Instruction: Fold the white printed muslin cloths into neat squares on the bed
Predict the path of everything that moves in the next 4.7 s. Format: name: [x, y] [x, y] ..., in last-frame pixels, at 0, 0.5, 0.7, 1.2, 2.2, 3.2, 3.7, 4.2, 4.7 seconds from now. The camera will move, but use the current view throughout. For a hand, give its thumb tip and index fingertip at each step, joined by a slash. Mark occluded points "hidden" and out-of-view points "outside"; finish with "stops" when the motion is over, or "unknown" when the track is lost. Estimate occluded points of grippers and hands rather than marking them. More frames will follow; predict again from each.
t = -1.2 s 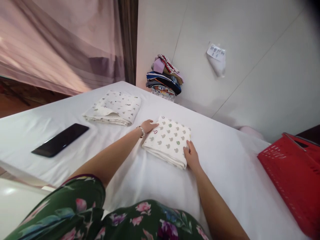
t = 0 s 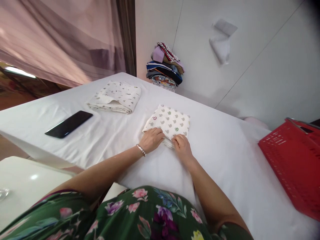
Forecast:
left hand: [164, 138]/[163, 137] [163, 136]/[163, 138] [165, 137]/[165, 139] [163, 141]/[162, 143] [163, 141]/[162, 142] [164, 140]/[162, 141] [161, 140]/[160, 142] [162, 141]/[160, 144] [162, 140]/[161, 141]
right hand: [174, 140]/[172, 143] [174, 139]/[171, 139] [174, 139]/[171, 139] [172, 141]/[169, 140] [171, 141]/[170, 140] [168, 143]/[169, 142] stops

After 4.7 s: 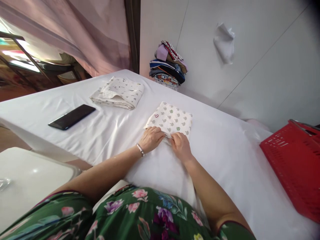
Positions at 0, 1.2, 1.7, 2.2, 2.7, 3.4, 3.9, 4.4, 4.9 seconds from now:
left hand: [164, 136]/[163, 137] [162, 135]/[162, 135] [163, 140]/[160, 141] [164, 137]/[162, 138] [162, 139]/[160, 141] [163, 139]/[162, 141] [163, 139]/[162, 141] [162, 139]/[162, 141] [150, 129]/[153, 125]

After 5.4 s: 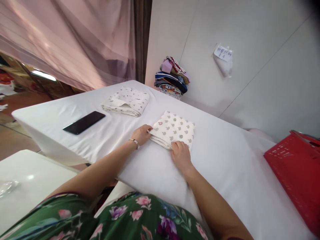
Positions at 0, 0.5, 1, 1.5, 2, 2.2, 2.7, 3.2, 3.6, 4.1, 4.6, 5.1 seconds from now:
left hand: [150, 134]/[153, 130] [156, 133]/[158, 133] [159, 132]/[159, 133] [161, 137]/[162, 138] [161, 137]/[161, 139] [158, 139]/[159, 141] [161, 141]/[163, 139] [165, 147]/[171, 140] [169, 148]/[174, 142] unknown
right hand: [176, 149]/[173, 148] [175, 149]/[173, 148] [174, 149]/[172, 147] [174, 149]/[172, 147] [174, 149]/[172, 145] [174, 150]/[172, 145] [174, 149]/[171, 144] [174, 149]/[171, 145] [176, 151]/[173, 145] [193, 160]/[189, 158] [187, 158]/[186, 152] [187, 156]/[187, 151]

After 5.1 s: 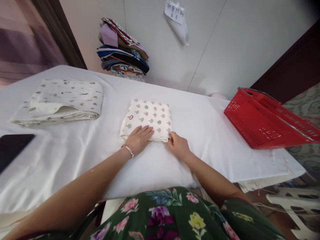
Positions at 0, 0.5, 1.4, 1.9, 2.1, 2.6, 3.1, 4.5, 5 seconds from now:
left hand: [150, 139]/[154, 132] [150, 139]/[154, 132] [150, 139]/[154, 131] [149, 139]/[153, 132] [148, 139]/[153, 133] [148, 140]/[153, 133] [137, 131]/[139, 131] [143, 117]/[137, 108] [143, 117]/[138, 109]
right hand: [170, 140]/[169, 135] [172, 141]/[170, 137] [171, 139]/[170, 137] [171, 141]/[170, 138] [171, 141]/[170, 139] [159, 137]/[158, 130] [153, 143]/[153, 130] [154, 134]/[152, 124] [157, 112]/[160, 106]

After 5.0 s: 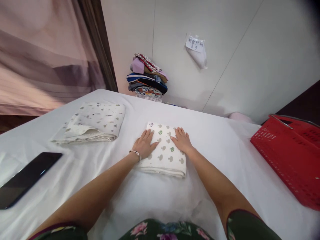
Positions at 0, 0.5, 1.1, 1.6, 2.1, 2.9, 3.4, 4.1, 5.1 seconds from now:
white muslin cloth with tree print: [162, 149] [164, 149] [163, 148] [162, 148] [162, 148] [168, 151] [177, 157] stops
left hand: [157, 142]/[153, 132] [157, 143]/[153, 133] [155, 142]/[152, 132] [144, 153]/[137, 145] [144, 156]/[139, 151] [151, 161]/[144, 153] [146, 152]/[147, 151] [145, 139]/[148, 138] [165, 142]/[161, 133]
right hand: [172, 137]/[175, 130] [157, 137]/[160, 128] [165, 164]/[164, 152] [170, 174]/[169, 161] [173, 174]/[171, 160] [187, 153]/[192, 144] [195, 151]/[197, 146] [192, 149]/[193, 146] [175, 145]/[176, 136]

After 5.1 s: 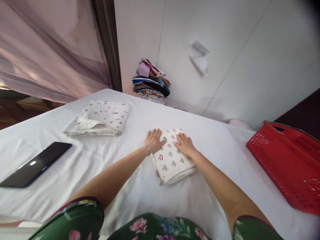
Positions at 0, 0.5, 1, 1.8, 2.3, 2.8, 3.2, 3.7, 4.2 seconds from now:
white muslin cloth with tree print: [174, 155] [175, 154] [173, 154] [174, 155] [174, 154] [177, 154] [176, 154] [170, 142] [171, 141]
left hand: [165, 140]/[162, 131] [174, 162]/[171, 148] [170, 180]/[171, 165] [166, 186]/[171, 180] [160, 166]/[158, 158] [156, 139]/[149, 133] [160, 136]/[153, 134] [152, 130]/[146, 128] [170, 151]/[169, 142]
right hand: [174, 143]/[176, 136] [172, 161]/[172, 149] [191, 155]/[192, 146] [195, 153]/[195, 151] [196, 155]/[197, 151] [199, 154]/[202, 150] [199, 157]/[201, 151] [192, 137]/[197, 135] [191, 141]/[198, 139]

